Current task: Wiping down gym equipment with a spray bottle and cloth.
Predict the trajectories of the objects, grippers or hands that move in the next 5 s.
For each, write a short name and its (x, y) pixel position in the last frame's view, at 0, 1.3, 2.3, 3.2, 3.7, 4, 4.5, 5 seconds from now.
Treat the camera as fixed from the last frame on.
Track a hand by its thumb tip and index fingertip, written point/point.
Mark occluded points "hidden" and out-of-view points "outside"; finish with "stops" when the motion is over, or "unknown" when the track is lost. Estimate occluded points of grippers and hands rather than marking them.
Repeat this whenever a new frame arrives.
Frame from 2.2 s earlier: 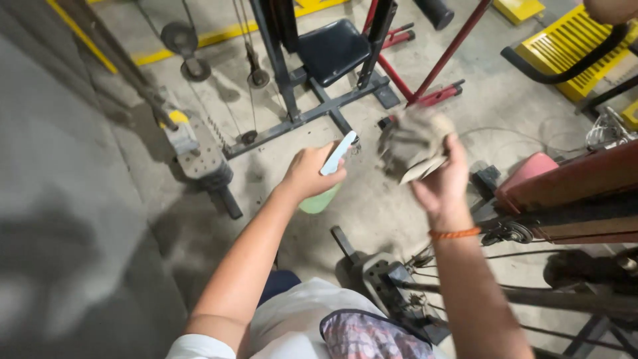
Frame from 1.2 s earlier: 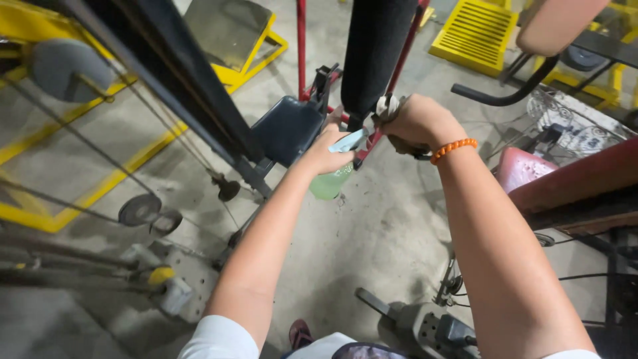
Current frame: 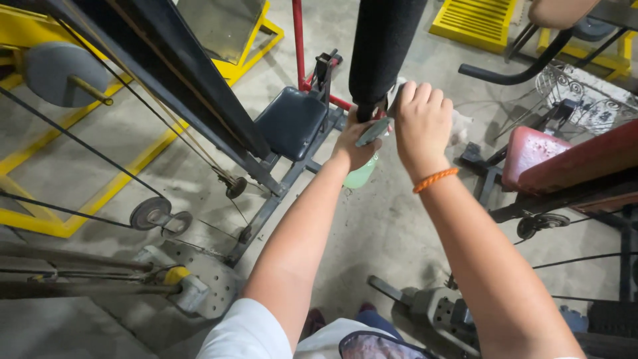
green spray bottle with light blue trigger: (363, 162) (364, 139) (354, 149) (359, 112) (355, 147) (345, 154) (354, 152) (358, 149)
gray cleaning cloth: (429, 115) (406, 51) (393, 34) (408, 38) outside (377, 38) outside outside
black padded machine arm with handle: (385, 50) (356, 4) outside outside (354, 3) outside (354, 45) (361, 39)
left hand: (383, 144)/(387, 125) (377, 111)/(359, 88) (369, 128)/(360, 108) (366, 73)/(369, 61) (364, 129)/(373, 113) (364, 128)/(358, 117) (372, 126)/(373, 119) (375, 125)/(377, 113)
right hand: (411, 90)/(411, 98) (395, 41)/(394, 46) (371, 39)/(378, 25) (415, 9)/(382, 28) outside (363, 77)/(337, 55) outside outside

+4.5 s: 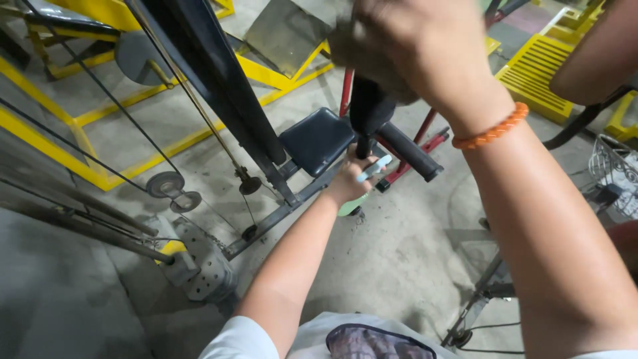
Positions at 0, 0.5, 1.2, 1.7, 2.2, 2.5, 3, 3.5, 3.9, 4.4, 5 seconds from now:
green spray bottle with light blue trigger: (356, 193) (361, 192) (361, 199) (365, 198) (357, 189) (351, 190) (345, 184) (349, 182) (346, 179) (349, 181) (358, 182)
gray cleaning cloth: (367, 55) (387, 40) (360, 124) (373, 127) (386, 130) (444, 40) (372, 100) (393, 19) (366, 86) (387, 63) hidden
black padded machine arm with handle: (373, 95) (380, 90) (402, 57) (382, 90) (377, 59) (363, 62) (344, 58) (343, 58) (336, 56) (342, 60) (368, 61)
left hand: (379, 172)/(380, 165) (382, 172)/(386, 161) (384, 181)/(387, 165) (383, 182)/(391, 168) (374, 177)/(374, 156) (368, 175)/(377, 159) (362, 156)/(357, 134) (369, 147)/(360, 132) (360, 150)/(349, 126) (363, 152)/(356, 131) (377, 156)/(374, 137)
right hand: (362, 25)/(360, 4) (380, 57)/(392, 3) (371, 138)/(360, 135) unknown

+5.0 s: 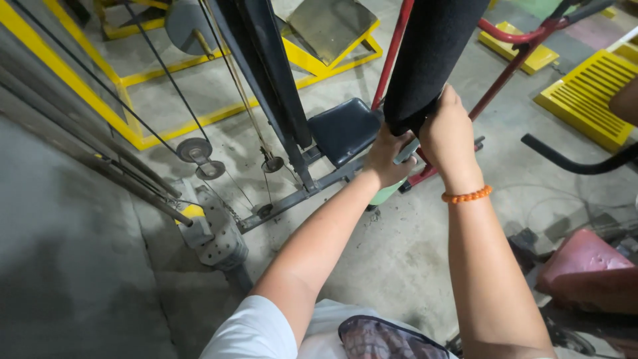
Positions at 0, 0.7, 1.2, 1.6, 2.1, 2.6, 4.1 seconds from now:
green spray bottle with light blue trigger: (389, 182) (394, 189) (392, 188) (388, 187) (386, 184) (388, 189) (358, 206)
black padded machine arm with handle: (429, 62) (436, 66) (435, 63) (423, 61) (418, 70) (415, 70) (409, 70)
left hand: (415, 161)/(416, 141) (417, 165)/(418, 140) (418, 166)/(414, 140) (410, 164)/(413, 133) (410, 159)/(406, 137) (409, 163)/(407, 141) (374, 186)/(380, 171)
right hand: (431, 122)/(434, 90) (502, 14)/outside (478, 38)/(454, 59) (446, 77)/(440, 105) (419, 163)/(450, 155) (428, 151)/(461, 141) (428, 125)/(452, 112)

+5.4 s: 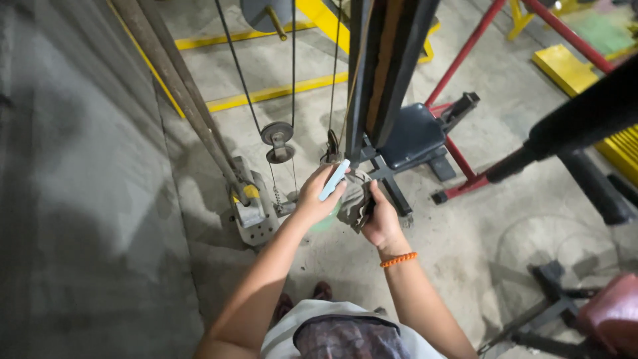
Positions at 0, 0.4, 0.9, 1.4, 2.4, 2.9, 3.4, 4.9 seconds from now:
green spray bottle with light blue trigger: (325, 204) (320, 191) (271, 158) (197, 116) (138, 47) (189, 98) (193, 109) (207, 110)
gray cleaning cloth: (356, 198) (351, 181) (312, 156) (262, 98) (207, 7) outside (236, 88) (256, 129)
left hand: (345, 184)/(349, 170) (336, 165)/(336, 156) (282, 131)/(281, 116) (204, 96)/(204, 74) (152, 21)/outside (208, 84)/(208, 64) (210, 103)/(212, 87) (216, 111)/(220, 96)
right hand: (375, 179)/(359, 185) (366, 159)/(352, 165) (330, 135)/(313, 141) (289, 74)/(270, 81) outside outside (222, 90)/(227, 92) (248, 134)/(255, 128)

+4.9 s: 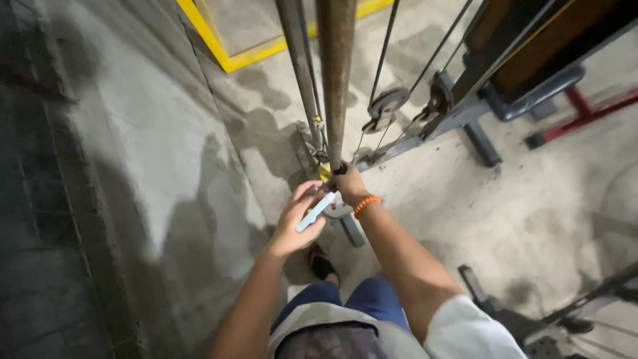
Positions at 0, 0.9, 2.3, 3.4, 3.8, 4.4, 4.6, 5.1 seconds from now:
green spray bottle with light blue trigger: (312, 221) (308, 277) (239, 212) (178, 174) (216, 175) (216, 186) (220, 182) (211, 197)
gray cleaning cloth: (339, 171) (337, 219) (192, 169) outside outside hidden hidden outside
left hand: (324, 219)/(327, 197) (325, 264)/(332, 245) (187, 174)/(174, 129) (64, 32)/outside outside unknown
right hand: (330, 180)/(336, 167) (345, 235)/(347, 190) (237, 200)/(245, 138) (168, 138)/(182, 150) (211, 153)/(219, 137) (207, 164)/(206, 128) (209, 161)/(209, 122) (200, 175)/(194, 135)

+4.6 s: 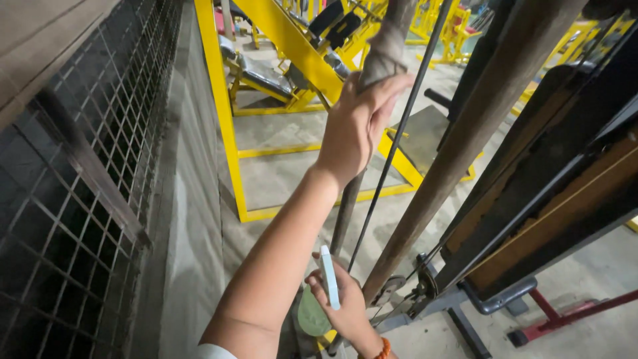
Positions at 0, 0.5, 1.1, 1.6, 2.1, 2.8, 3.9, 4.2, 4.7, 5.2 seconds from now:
green spray bottle with light blue trigger: (317, 303) (318, 313) (323, 328) (327, 344) (340, 354) outside (363, 358) outside (461, 358) hidden
gray cleaning cloth: (384, 62) (352, 168) (326, 198) (341, 219) (328, 279) (311, 299) (321, 212) (360, 178) outside outside
left hand: (393, 100)/(409, 78) (356, 190)/(371, 184) (315, 198)/(325, 168) (355, 230)/(337, 206) (342, 281)/(326, 266) (319, 306)/(317, 302) (322, 241)/(333, 213) (352, 213)/(360, 166) (507, 7)/outside unknown
right hand: (313, 285)/(315, 257) (313, 295)/(312, 265) (320, 310)/(319, 283) (325, 327)/(327, 297) (331, 345)/(333, 316) outside/(345, 337) (343, 317)/(348, 285) (367, 290)/(373, 274) (553, 216)/(472, 153) unknown

